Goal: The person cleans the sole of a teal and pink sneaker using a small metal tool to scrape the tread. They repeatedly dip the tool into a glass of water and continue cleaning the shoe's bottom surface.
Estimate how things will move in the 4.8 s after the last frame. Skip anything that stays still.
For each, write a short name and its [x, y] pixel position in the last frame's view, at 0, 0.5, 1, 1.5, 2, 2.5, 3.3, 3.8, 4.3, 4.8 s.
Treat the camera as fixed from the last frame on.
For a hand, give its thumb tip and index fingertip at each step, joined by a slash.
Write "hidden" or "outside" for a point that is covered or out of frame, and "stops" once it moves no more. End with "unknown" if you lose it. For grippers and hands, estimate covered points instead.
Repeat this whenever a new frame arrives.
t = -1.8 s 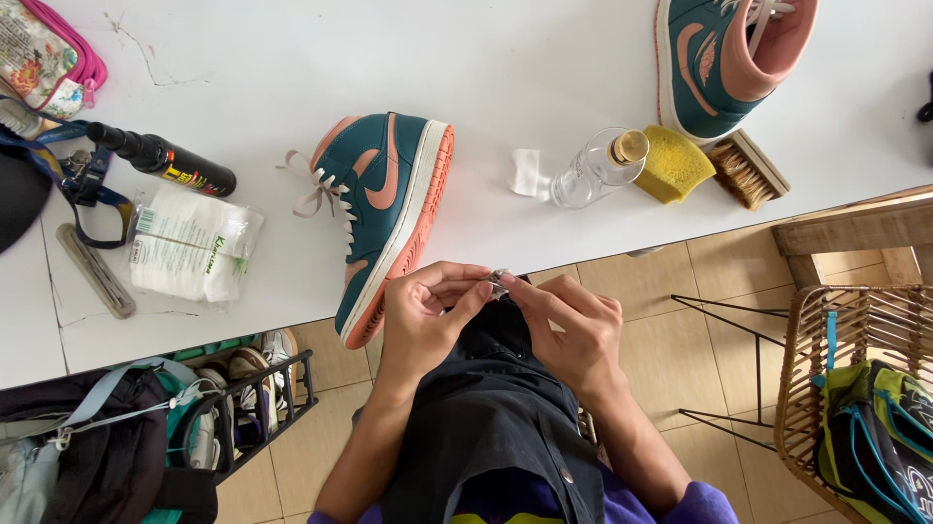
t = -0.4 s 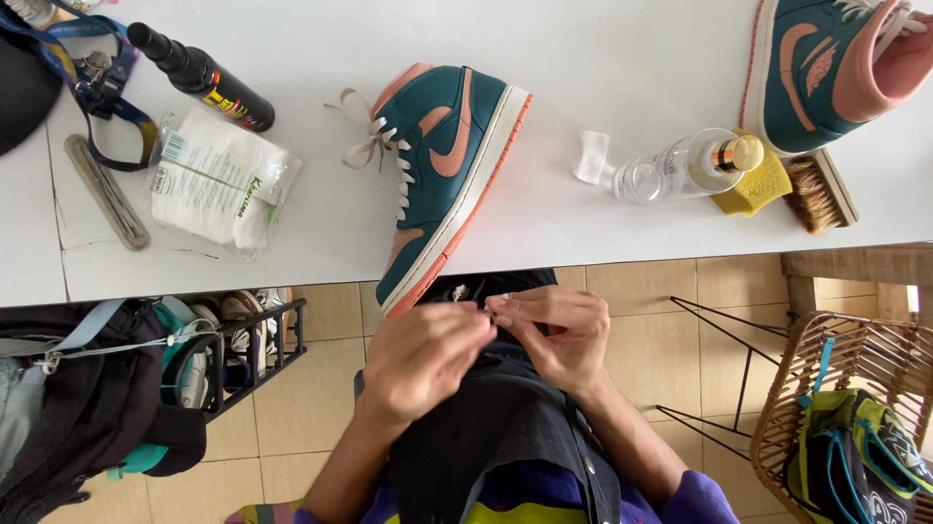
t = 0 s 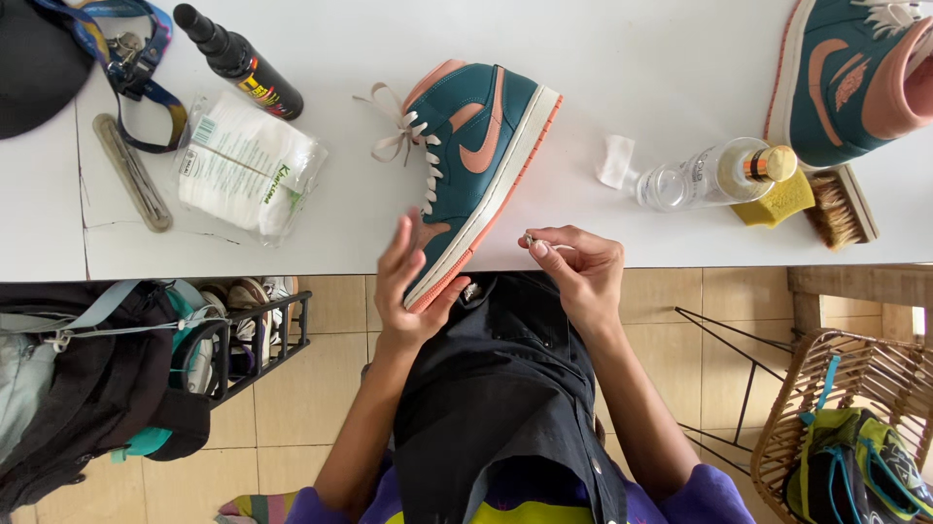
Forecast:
teal and pink sneaker: [469, 172] [433, 294] [489, 305] [485, 297] [490, 299] [494, 294] [500, 293] [502, 297] [508, 301] [512, 296]
small cotton-tipped cleaning tool: [536, 242] [561, 310] [539, 298] [533, 289] [550, 262] [523, 277] [528, 273] [546, 260] [568, 268] [546, 262]
left hand: [467, 279]/[426, 253] [358, 263]/[357, 222] [484, 191]/[517, 193] [471, 192]/[503, 200] [480, 183]/[510, 201] [487, 178]/[512, 200] [506, 189]/[512, 207] [514, 198]/[509, 212] stops
right hand: [528, 239]/[526, 227] [565, 310]/[567, 307] [538, 301]/[533, 293] [538, 295]/[534, 285] [561, 265]/[552, 257] [552, 285]/[532, 289] [561, 300]/[533, 282] [583, 287]/[551, 264] [583, 273]/[570, 268] [573, 284]/[556, 270]

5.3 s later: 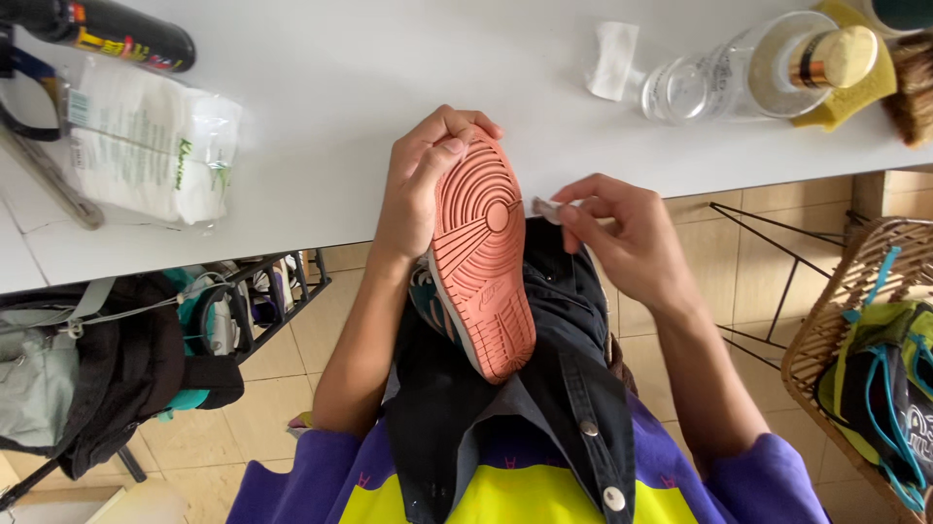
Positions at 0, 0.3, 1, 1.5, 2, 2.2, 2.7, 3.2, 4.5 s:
teal and pink sneaker: [478, 256] [477, 253] [478, 253] [472, 261] [474, 263] [474, 263] [474, 263] [470, 268] [465, 270]
small cotton-tipped cleaning tool: [550, 210] [535, 224] [518, 219] [502, 241] [517, 237] [512, 243] [513, 241] [503, 244] [485, 240]
left hand: [463, 141]/[463, 164] [457, 141]/[460, 162] [463, 148]/[465, 165] [451, 147]/[457, 165] [518, 267]/[518, 229] [513, 251]/[492, 234] [512, 262]/[486, 244] [499, 255]/[494, 231] [491, 258]/[473, 238]
right hand: [563, 215]/[548, 203] [550, 225]/[539, 220] [545, 229]/[533, 231] [517, 239]/[506, 238] [530, 239]/[525, 235] [529, 244]/[524, 239] [519, 247]/[521, 245] [507, 252]/[510, 246] [500, 242]/[483, 252]

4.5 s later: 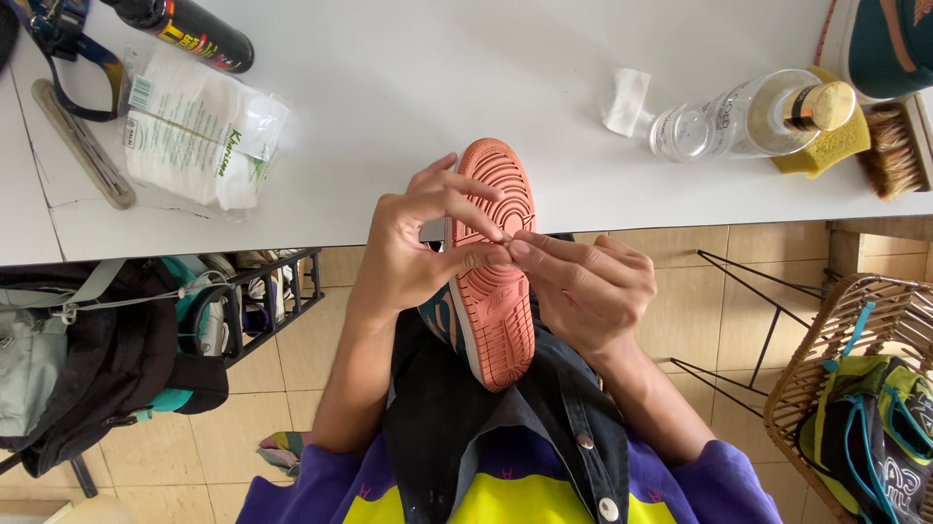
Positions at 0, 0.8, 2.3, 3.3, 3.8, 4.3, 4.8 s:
teal and pink sneaker: [488, 269] [485, 267] [464, 266] [468, 261] stops
small cotton-tipped cleaning tool: [510, 242] [525, 240] [522, 249] [495, 249] [488, 245] [502, 249] [501, 248]
left hand: [514, 260]/[499, 239] [482, 210]/[502, 166] [454, 195]/[475, 176] [459, 189]/[466, 183] stops
right hand: [523, 245]/[508, 252] [521, 248]/[518, 235] [528, 251]/[522, 239] [540, 251]/[501, 253] [531, 243]/[495, 245] [540, 242]/[507, 252] [533, 244]/[508, 254]

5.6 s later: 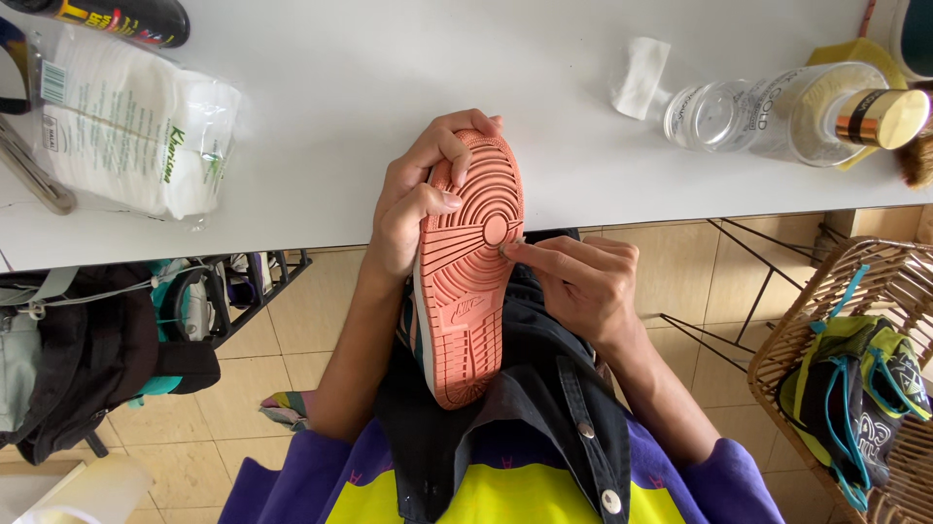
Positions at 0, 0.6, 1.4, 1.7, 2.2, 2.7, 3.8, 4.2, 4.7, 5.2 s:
small cotton-tipped cleaning tool: [504, 249] [523, 245] [510, 247] [514, 244] [524, 222] [517, 225] [513, 240] [516, 246] [505, 249] [488, 247]
right hand: [528, 245]/[506, 251] [540, 241]/[518, 242] [538, 250]/[518, 245] [537, 245]/[520, 240] [543, 230]/[525, 223] [539, 235]/[519, 231] [529, 243]/[513, 240] [533, 242]/[516, 237] [522, 246]/[504, 249] [514, 243]/[492, 248]

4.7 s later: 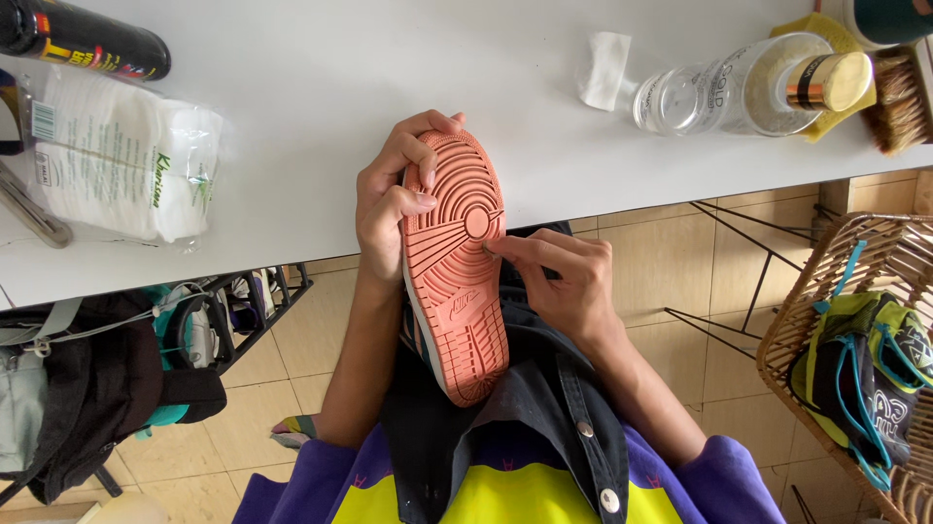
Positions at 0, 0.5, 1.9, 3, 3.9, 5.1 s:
small cotton-tipped cleaning tool: [488, 246] [471, 245] [473, 248] [507, 233] [461, 252] [498, 252]
right hand: [505, 242]/[487, 246] [496, 239]/[475, 246] [507, 249]/[483, 255] [523, 232]/[504, 224] [504, 257]/[467, 257] [510, 253]/[495, 252]

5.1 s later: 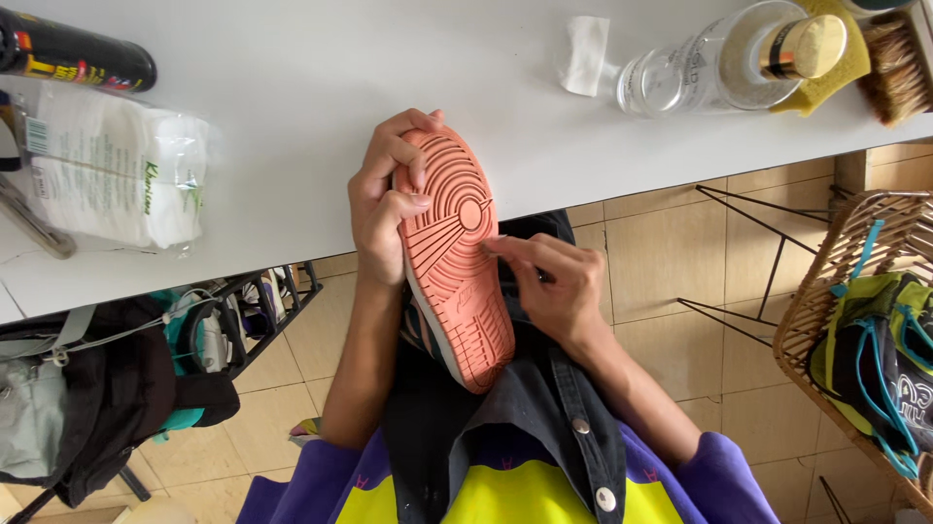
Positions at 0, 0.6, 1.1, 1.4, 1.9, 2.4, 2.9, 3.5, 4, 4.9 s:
teal and pink sneaker: [450, 259] [451, 255] [450, 256] [450, 258] [450, 259] [451, 264] [444, 263] [427, 293] [411, 303] [423, 298]
small cotton-tipped cleaning tool: [487, 246] [487, 248] [497, 237] [499, 236] [483, 254] [472, 257] [463, 251] [470, 266] [439, 289] [435, 279]
left hand: [423, 196]/[416, 190] [425, 196]/[417, 191] [421, 196]/[414, 192] [423, 194]/[415, 190] [419, 195]/[411, 191] [417, 198]/[412, 192] [411, 200]/[406, 194] [397, 195]/[408, 187] [466, 196]/[475, 184] [479, 188]/[488, 181]
right hand: [499, 247]/[484, 246] [502, 243]/[484, 245] [512, 241]/[492, 241] [523, 237]/[500, 238] [504, 246]/[483, 249] [491, 244]/[473, 252] [497, 235]/[468, 250] [469, 263]/[456, 271] [463, 270]/[446, 289] [457, 263]/[444, 286]

